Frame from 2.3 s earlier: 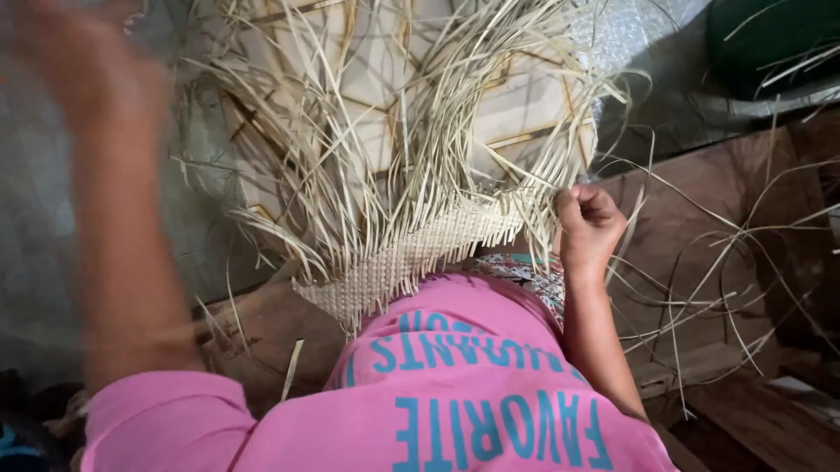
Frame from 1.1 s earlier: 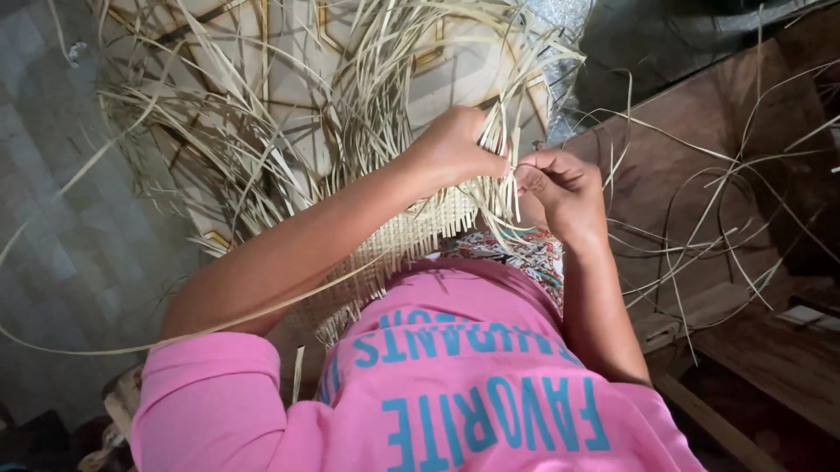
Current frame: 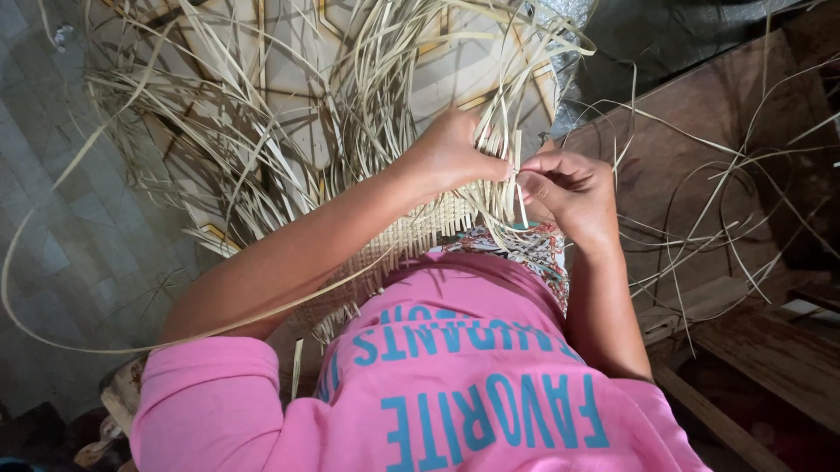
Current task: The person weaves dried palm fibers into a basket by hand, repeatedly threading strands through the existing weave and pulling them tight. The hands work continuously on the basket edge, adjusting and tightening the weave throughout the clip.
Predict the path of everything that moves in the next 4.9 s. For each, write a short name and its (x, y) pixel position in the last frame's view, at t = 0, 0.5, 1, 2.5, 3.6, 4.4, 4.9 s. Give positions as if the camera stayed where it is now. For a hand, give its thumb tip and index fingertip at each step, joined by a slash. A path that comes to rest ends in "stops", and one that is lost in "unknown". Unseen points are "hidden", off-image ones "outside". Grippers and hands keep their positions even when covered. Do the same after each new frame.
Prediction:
partly woven palm fiber basket: (420, 226) (424, 224) (425, 221) (422, 229) (419, 225) (404, 209) (413, 212)
long single palm strand: (79, 349) (80, 348) (82, 351) (88, 346) (94, 344) (84, 342) (99, 346)
left hand: (509, 184)/(478, 171) (503, 180)/(474, 181) (500, 175)/(476, 175) (502, 175)/(487, 173) (497, 155)/(485, 142) (488, 109)/(474, 102) (496, 129)/(476, 135)
right hand: (521, 177)/(522, 169) (510, 188)/(520, 177) (510, 186)/(529, 170) (518, 157)/(513, 152) (516, 157)/(517, 144) (516, 110)/(505, 112) (504, 98)/(496, 80)

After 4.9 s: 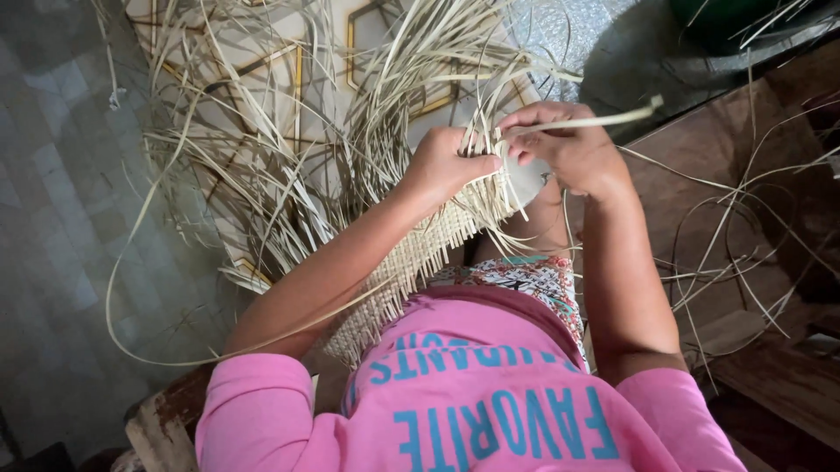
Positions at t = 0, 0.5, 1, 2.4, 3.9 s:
partly woven palm fiber basket: (427, 241) (423, 240) (426, 241) (412, 249) (416, 256)
left hand: (500, 166)/(483, 172) (500, 166)/(490, 168) (498, 176)/(485, 176) (469, 193)/(454, 193) (485, 186)/(463, 192)
right hand: (507, 140)/(499, 125) (484, 150)/(483, 145) (499, 160)/(500, 147) (503, 179)/(519, 151) (486, 163)/(493, 156)

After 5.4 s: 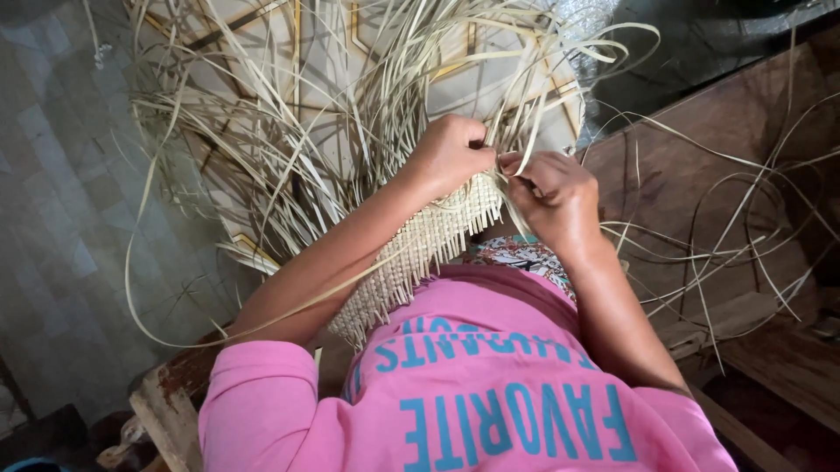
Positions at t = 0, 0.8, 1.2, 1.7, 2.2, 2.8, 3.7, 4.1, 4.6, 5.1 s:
left hand: (495, 159)/(470, 168) (506, 168)/(482, 175) (506, 176)/(484, 182) (497, 184)/(480, 184) (501, 185)/(475, 182) (504, 165)/(479, 183) (499, 180)/(474, 181) (493, 182)/(470, 182) (498, 191)/(471, 187) (491, 189)/(467, 188)
right hand: (504, 176)/(505, 175) (509, 191)/(517, 189) (506, 196)/(514, 188) (526, 161)/(520, 151) (522, 159)/(518, 148) (524, 169)/(515, 160) (515, 174)/(511, 164) (516, 148)/(509, 138) (511, 138)/(513, 133) (510, 153)/(519, 151)

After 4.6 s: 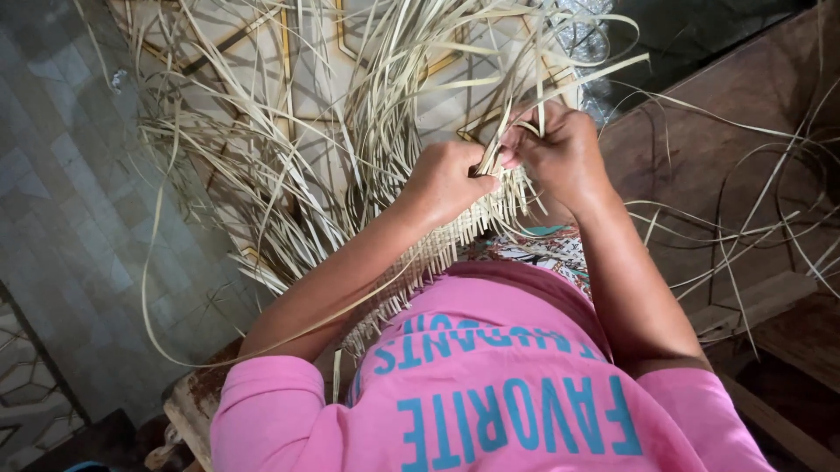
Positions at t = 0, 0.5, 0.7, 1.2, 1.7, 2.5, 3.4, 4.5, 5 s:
left hand: (494, 190)/(466, 188) (486, 190)/(460, 190) (487, 188)/(461, 187) (494, 191)/(476, 184) (497, 180)/(474, 184) (501, 175)/(474, 185) (500, 172)/(475, 184) (501, 175)/(482, 180) (508, 168)/(498, 167)
right hand: (500, 136)/(503, 131) (499, 153)/(508, 150) (494, 150)/(506, 155) (498, 134)/(507, 139) (518, 115)/(517, 127) (507, 165)/(514, 141) (536, 163)/(544, 143) (514, 190)/(510, 187) (529, 164)/(523, 162)

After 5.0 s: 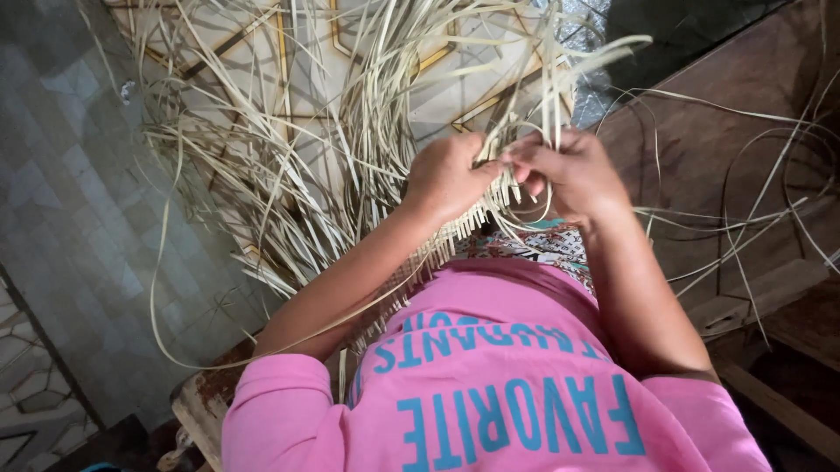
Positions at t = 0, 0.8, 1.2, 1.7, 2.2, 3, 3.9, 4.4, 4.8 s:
left hand: (502, 161)/(492, 162) (501, 170)/(474, 180) (496, 170)/(476, 181) (499, 166)/(478, 176) (504, 161)/(483, 172) (498, 163)/(487, 174) (501, 174)/(482, 173) (508, 173)/(497, 158) (501, 167)/(486, 160)
right hand: (521, 156)/(515, 155) (512, 164)/(515, 151) (504, 155)/(518, 135) (518, 152)/(530, 160) (520, 183)/(521, 162) (526, 182)/(522, 187) (511, 191)/(506, 188) (514, 161)/(508, 157) (512, 172)/(517, 162)

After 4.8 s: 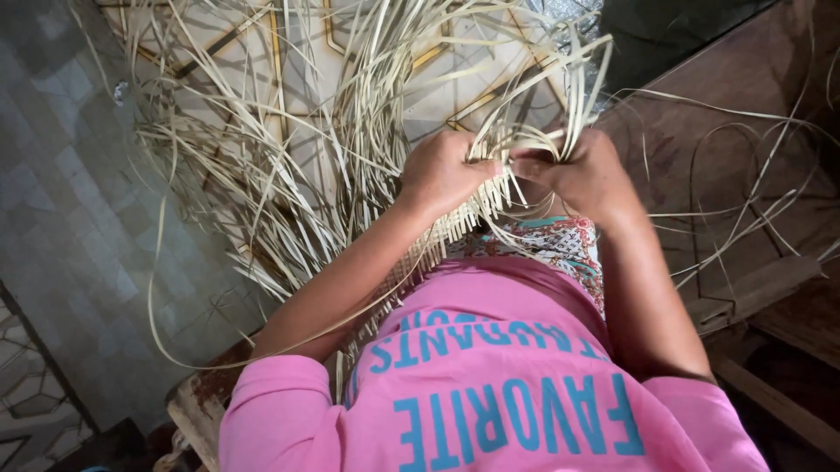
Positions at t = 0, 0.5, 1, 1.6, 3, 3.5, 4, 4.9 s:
long single palm strand: (175, 362) (175, 360) (175, 359) (174, 361) (172, 362) (175, 365) (166, 379) (164, 389)
left hand: (495, 166)/(480, 159) (493, 142)/(478, 173) (497, 163)/(484, 145) (496, 173)/(484, 159) (499, 175)/(485, 167) (490, 161)/(470, 149) (490, 146)/(469, 109) (521, 156)/(508, 135)
right hand: (506, 171)/(511, 161) (509, 158)/(509, 151) (516, 157)/(514, 159) (510, 169)/(505, 152) (514, 182)/(518, 179) (673, 233)/(681, 206) (724, 100)/(834, 57) (495, 161)/(509, 160)

